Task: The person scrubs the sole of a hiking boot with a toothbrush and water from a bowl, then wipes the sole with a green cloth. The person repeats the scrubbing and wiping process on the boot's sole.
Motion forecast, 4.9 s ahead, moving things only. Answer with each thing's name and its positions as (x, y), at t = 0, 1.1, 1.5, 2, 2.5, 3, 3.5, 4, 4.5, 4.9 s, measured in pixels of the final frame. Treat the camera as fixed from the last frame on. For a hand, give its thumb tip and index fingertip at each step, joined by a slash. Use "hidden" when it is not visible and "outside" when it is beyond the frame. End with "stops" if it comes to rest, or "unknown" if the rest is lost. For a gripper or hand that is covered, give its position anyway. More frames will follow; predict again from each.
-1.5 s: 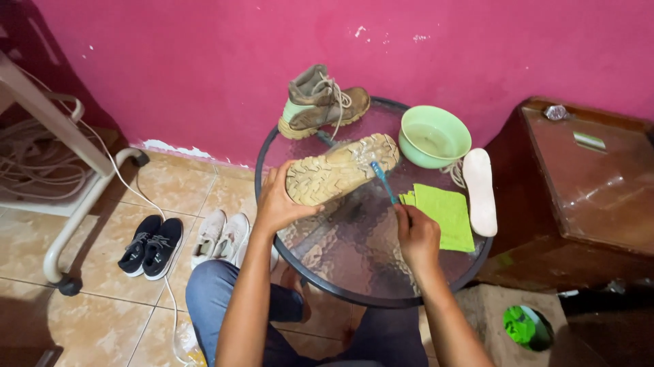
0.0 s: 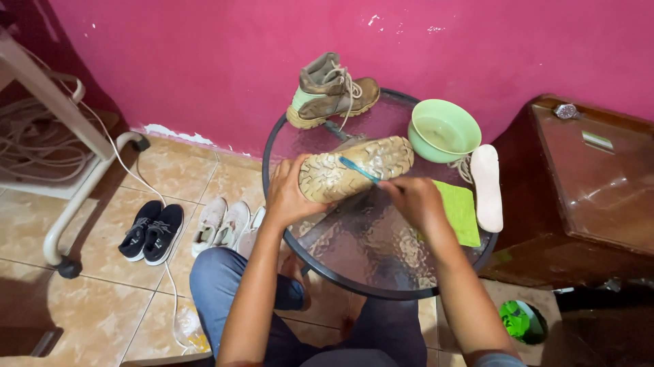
blue toothbrush: (363, 172) (354, 176) (355, 176) (356, 171) (365, 180) (367, 184) (354, 202) (368, 190) (359, 183) (374, 181)
right hand: (376, 187)/(381, 190) (365, 197)/(372, 210) (367, 198)/(375, 212) (364, 190)/(374, 205) (375, 199)/(381, 212) (373, 208)/(382, 219) (370, 222)/(374, 230) (386, 202)/(389, 208) (378, 196)/(379, 198) (389, 198)/(393, 204)

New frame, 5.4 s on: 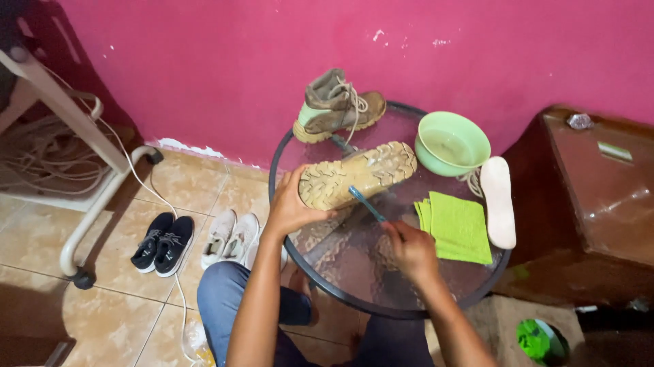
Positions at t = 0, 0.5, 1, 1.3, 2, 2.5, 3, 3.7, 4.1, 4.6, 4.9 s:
blue toothbrush: (369, 207) (390, 186) (408, 184) (399, 181) (400, 188) (398, 186) (390, 189) (415, 188) (406, 189) (399, 197) (398, 186)
right hand: (382, 226)/(385, 232) (410, 206)/(415, 208) (435, 190)/(442, 200) (424, 188)/(429, 198) (426, 197)/(429, 205) (419, 197)/(422, 205) (411, 202)/(410, 208) (427, 208)/(423, 217) (416, 212)/(414, 222) (408, 223)/(409, 233) (408, 208)/(409, 218)

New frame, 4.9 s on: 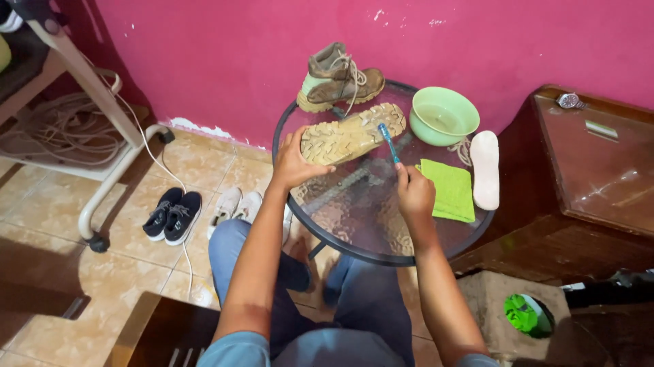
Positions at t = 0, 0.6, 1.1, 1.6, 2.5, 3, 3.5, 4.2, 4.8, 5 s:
hiking boot with tan treaded sole: (352, 135) (353, 134) (354, 135) (354, 136) (356, 140) (360, 142) (368, 142) (367, 141) stops
blue toothbrush: (391, 146) (389, 154) (395, 154) (396, 143) (399, 136) (366, 158) (372, 151) (362, 147) (357, 150) (363, 151)
left hand: (331, 174)/(309, 125) (332, 174)/(309, 125) (331, 174)/(309, 126) (331, 175)/(310, 126) (331, 178)/(313, 128) (331, 179)/(317, 130) (339, 180)/(327, 132) stops
right hand: (399, 166)/(400, 177) (397, 176)/(400, 185) (403, 173)/(406, 183) (404, 162)/(408, 172) (405, 156)/(410, 168) (381, 174)/(382, 179) (380, 170)/(387, 180) (372, 163)/(380, 174) stops

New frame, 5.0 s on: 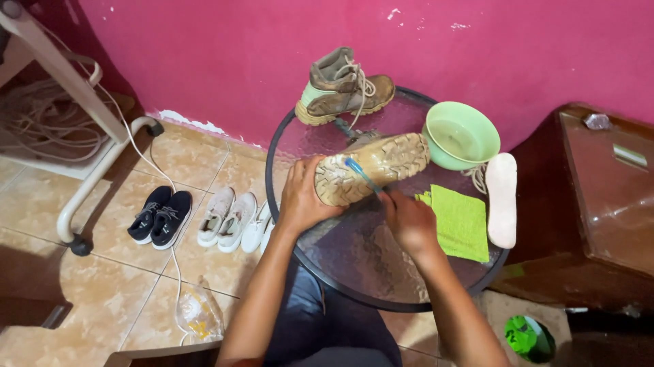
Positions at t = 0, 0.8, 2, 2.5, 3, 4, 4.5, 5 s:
blue toothbrush: (367, 178) (402, 166) (398, 162) (422, 150) (387, 167) (413, 148) (429, 150) (427, 142)
right hand: (380, 197)/(389, 205) (426, 175)/(437, 194) (421, 173)/(430, 187) (443, 164)/(447, 176) (412, 174)/(421, 186) (428, 162)/(436, 182) (448, 165)/(452, 183) (442, 156)/(447, 177)

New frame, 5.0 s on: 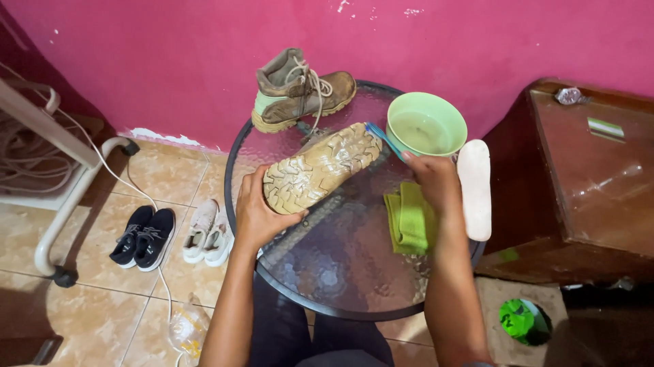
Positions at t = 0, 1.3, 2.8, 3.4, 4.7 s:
hiking boot with tan treaded sole: (322, 168) (318, 163) (318, 162) (320, 164) (311, 156)
blue toothbrush: (388, 142) (384, 143) (365, 156) (366, 170) (357, 164)
left hand: (302, 219)/(268, 167) (304, 214)/(265, 163) (303, 213)/(264, 163) (305, 215)/(266, 165) (296, 206)/(259, 161)
right hand: (405, 155)/(412, 177) (402, 154)/(408, 176) (385, 168)/(397, 185) (384, 177)/(402, 196) (385, 172)/(391, 185)

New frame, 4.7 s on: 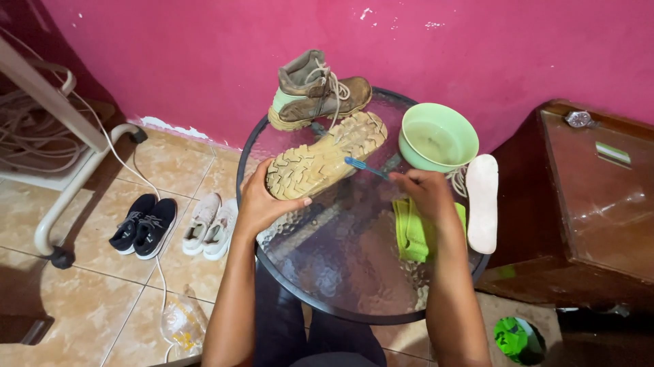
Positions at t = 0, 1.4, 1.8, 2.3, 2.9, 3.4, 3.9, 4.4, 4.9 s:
hiking boot with tan treaded sole: (326, 156) (336, 171) (336, 174) (338, 172) (341, 173) (338, 178) stops
blue toothbrush: (369, 168) (354, 182) (348, 176) (336, 191) (328, 182) (331, 180) (349, 183) (343, 178) (359, 184)
left hand: (308, 204)/(274, 157) (315, 220)/(284, 163) (312, 225)/(287, 163) (318, 221)/(292, 164) (313, 224)/(292, 170) (320, 224)/(292, 175) (323, 224)/(288, 176) stops
right hand: (395, 178)/(401, 191) (375, 191)/(390, 205) (365, 187)/(380, 202) (358, 197)/(375, 210) (345, 195)/(349, 186) (352, 192)/(350, 191) (379, 197)/(382, 207) (368, 188)/(376, 207) (380, 195)/(390, 206)

